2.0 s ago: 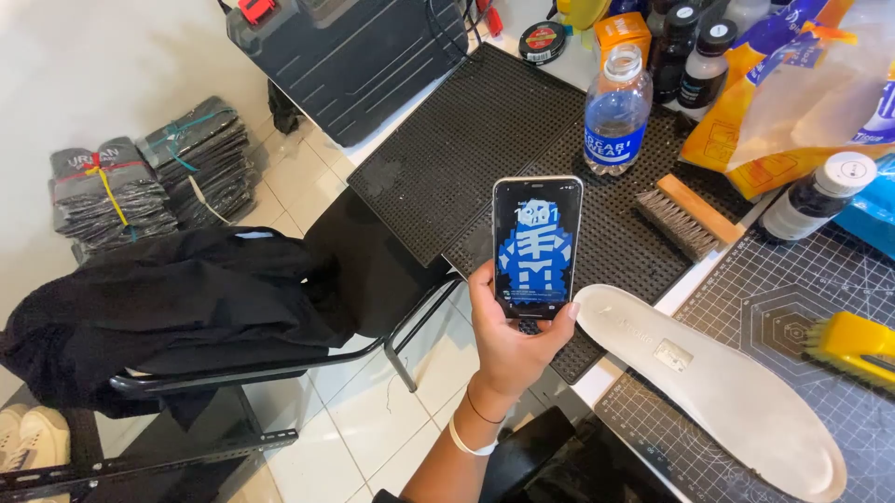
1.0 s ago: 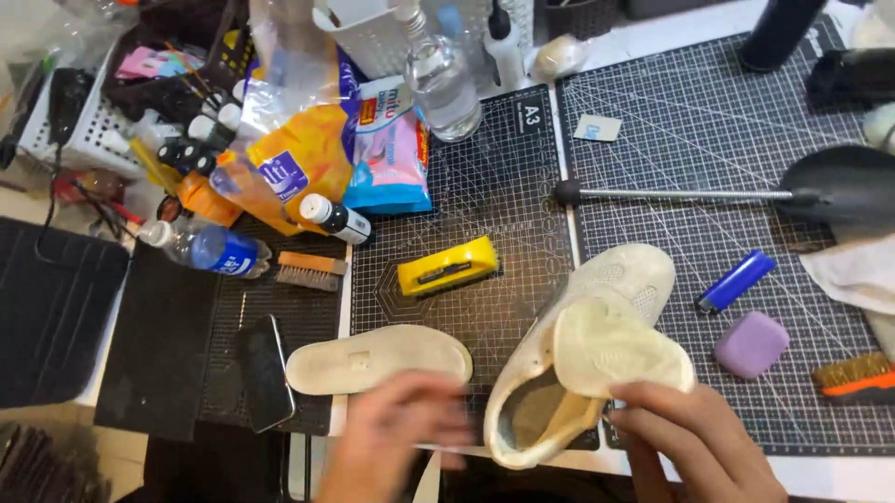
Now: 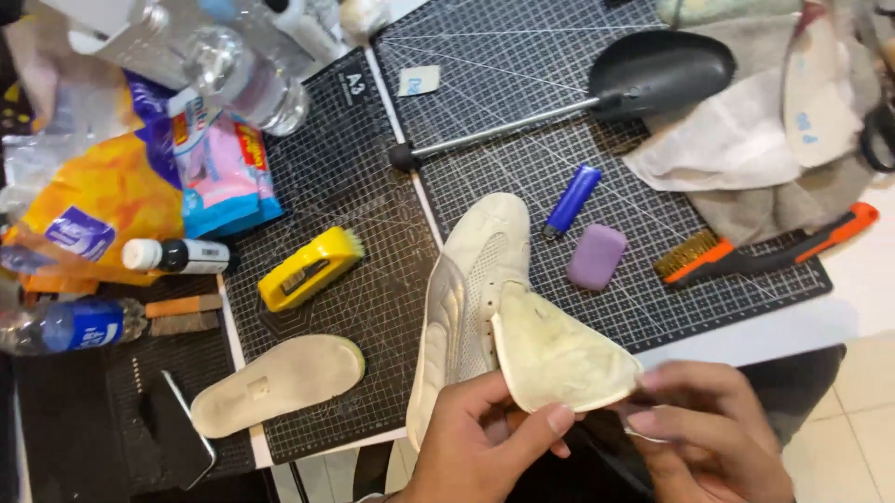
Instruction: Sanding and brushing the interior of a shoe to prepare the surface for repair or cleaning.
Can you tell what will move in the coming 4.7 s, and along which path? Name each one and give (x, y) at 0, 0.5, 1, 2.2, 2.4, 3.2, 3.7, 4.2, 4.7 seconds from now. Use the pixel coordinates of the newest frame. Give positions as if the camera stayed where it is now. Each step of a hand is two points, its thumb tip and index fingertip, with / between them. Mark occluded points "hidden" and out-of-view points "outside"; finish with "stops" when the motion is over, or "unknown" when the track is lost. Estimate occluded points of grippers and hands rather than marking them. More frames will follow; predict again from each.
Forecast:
white sneaker: (482, 321) (461, 323) (444, 325) (439, 323) (441, 324) (443, 323) (440, 331) (439, 325) (448, 345)
small piece of sandpaper: (639, 430) (567, 405) (555, 407) (554, 403) (560, 407) (597, 409) (530, 418) (531, 421) (473, 412)
left hand: (568, 411)/(572, 389) (555, 419)/(558, 393) (535, 417)/(536, 399) (524, 413)/(518, 410) (527, 415)/(521, 411) (526, 418)/(530, 390) (532, 424)/(535, 405) (514, 427)/(518, 411) (427, 362)/(464, 325)
right hand: (636, 420)/(633, 426) (571, 410)/(564, 404) (563, 410)/(556, 395) (557, 410)/(556, 395) (554, 413)/(557, 397) (597, 402)/(599, 401) (551, 414)/(536, 407) (542, 424)/(535, 421) (487, 402)/(473, 400)

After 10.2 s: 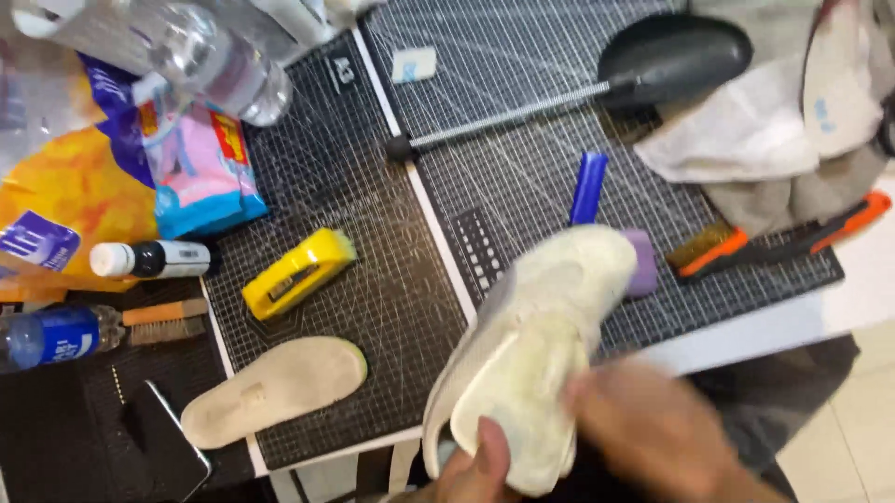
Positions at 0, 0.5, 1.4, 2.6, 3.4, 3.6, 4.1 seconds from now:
white sneaker: (529, 352) (540, 417) (514, 364) (385, 347) (380, 352) (372, 357) (381, 354)
small piece of sandpaper: hidden (660, 438) (595, 399) hidden hidden hidden hidden
left hand: (505, 434)/(534, 383) (522, 414)/(492, 464) (490, 372)/(530, 345) (428, 348)/(409, 400) (422, 351)/(417, 407) (416, 357)/(411, 428) (424, 352)/(410, 418)
right hand: (592, 427)/(570, 398) (668, 440)/(660, 434) (601, 467)/(580, 421) (520, 450)/(478, 422) (499, 451)/(464, 424) (516, 455)/(475, 419) (550, 421)/(517, 400)

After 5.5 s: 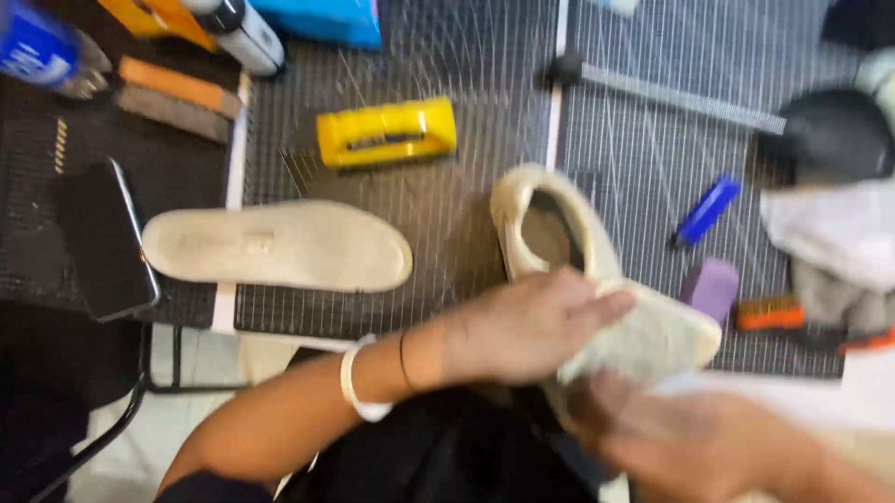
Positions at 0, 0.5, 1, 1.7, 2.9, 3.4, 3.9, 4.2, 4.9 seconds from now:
white sneaker: (580, 279) (584, 280) (601, 306) (581, 304) (573, 296) (564, 296) (562, 290) (567, 285) (585, 307)
small piece of sandpaper: hidden (585, 381) (654, 410) hidden hidden hidden hidden hidden hidden
left hand: (634, 306)/(583, 359) (640, 303)/(578, 355) (641, 349)/(590, 369) (622, 336)/(570, 358) (609, 328)/(563, 357) (608, 324)/(565, 364) (605, 318)/(562, 356) (611, 320)/(564, 356) (620, 332)/(562, 365)
right hand: (635, 435)/(586, 401) (630, 440)/(593, 400) (690, 437)/(661, 406) (635, 458)/(596, 405) (619, 447)/(576, 415) (613, 407)/(594, 376) (627, 424)/(596, 390) (617, 443)/(579, 395) (627, 468)/(605, 436)

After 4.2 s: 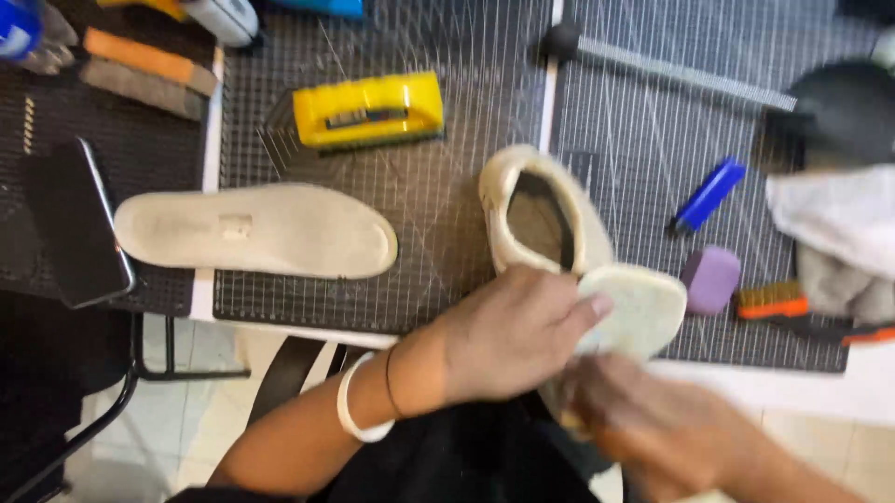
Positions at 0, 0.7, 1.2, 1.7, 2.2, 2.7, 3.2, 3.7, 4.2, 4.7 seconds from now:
white sneaker: (562, 268) (581, 292) (653, 335) (710, 399) (592, 362) (548, 322) (551, 294) (553, 288) (562, 281) (558, 292)
small piece of sandpaper: hidden hidden (785, 411) (773, 448) (703, 417) (640, 388) (584, 362) hidden hidden hidden
left hand: (610, 306)/(559, 344) (620, 319)/(557, 354) (672, 414)/(659, 373) (722, 468)/(699, 445) (619, 358)/(603, 349) (578, 324)/(538, 357) (580, 304)/(558, 321) (588, 291)/(557, 324) (599, 293)/(549, 336) (596, 301)/(535, 348)
right hand: (615, 437)/(575, 385) (626, 461)/(603, 427) (790, 402)/(790, 400) (773, 448)/(783, 450) (647, 500)/(621, 453) (610, 463)/(577, 418) (627, 408)/(595, 372) (623, 394)/(592, 356) (637, 414)/(597, 385) (582, 410)/(566, 390)

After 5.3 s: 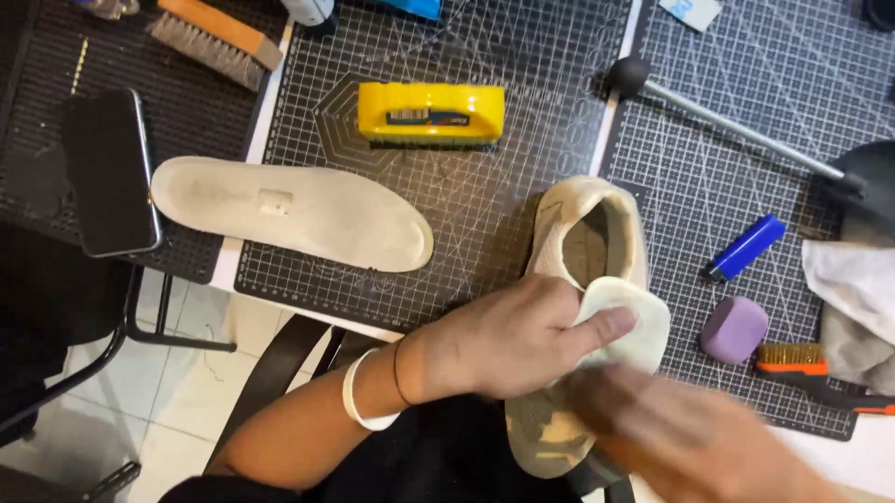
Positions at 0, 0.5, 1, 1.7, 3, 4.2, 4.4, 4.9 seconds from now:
white sneaker: (587, 305) (585, 306) (589, 304) (630, 323) (678, 336) (665, 322) (694, 328) (754, 363)
small piece of sandpaper: hidden hidden hidden (642, 355) hidden (639, 318) (676, 343) (821, 440)
left hand: (630, 318)/(544, 357) (630, 313)/(557, 365) (630, 311)/(543, 360) (648, 341)/(630, 373) (611, 375)/(652, 348) (623, 371)/(660, 337) (658, 374)/(676, 343) (774, 412)/(784, 401)
right hand: (622, 432)/(596, 384) (610, 419)/(582, 378) (598, 420)/(573, 380) (642, 426)/(642, 376) (710, 485)/(702, 430) (627, 398)/(620, 373) (773, 395)/(745, 357) (832, 444)/(827, 439)

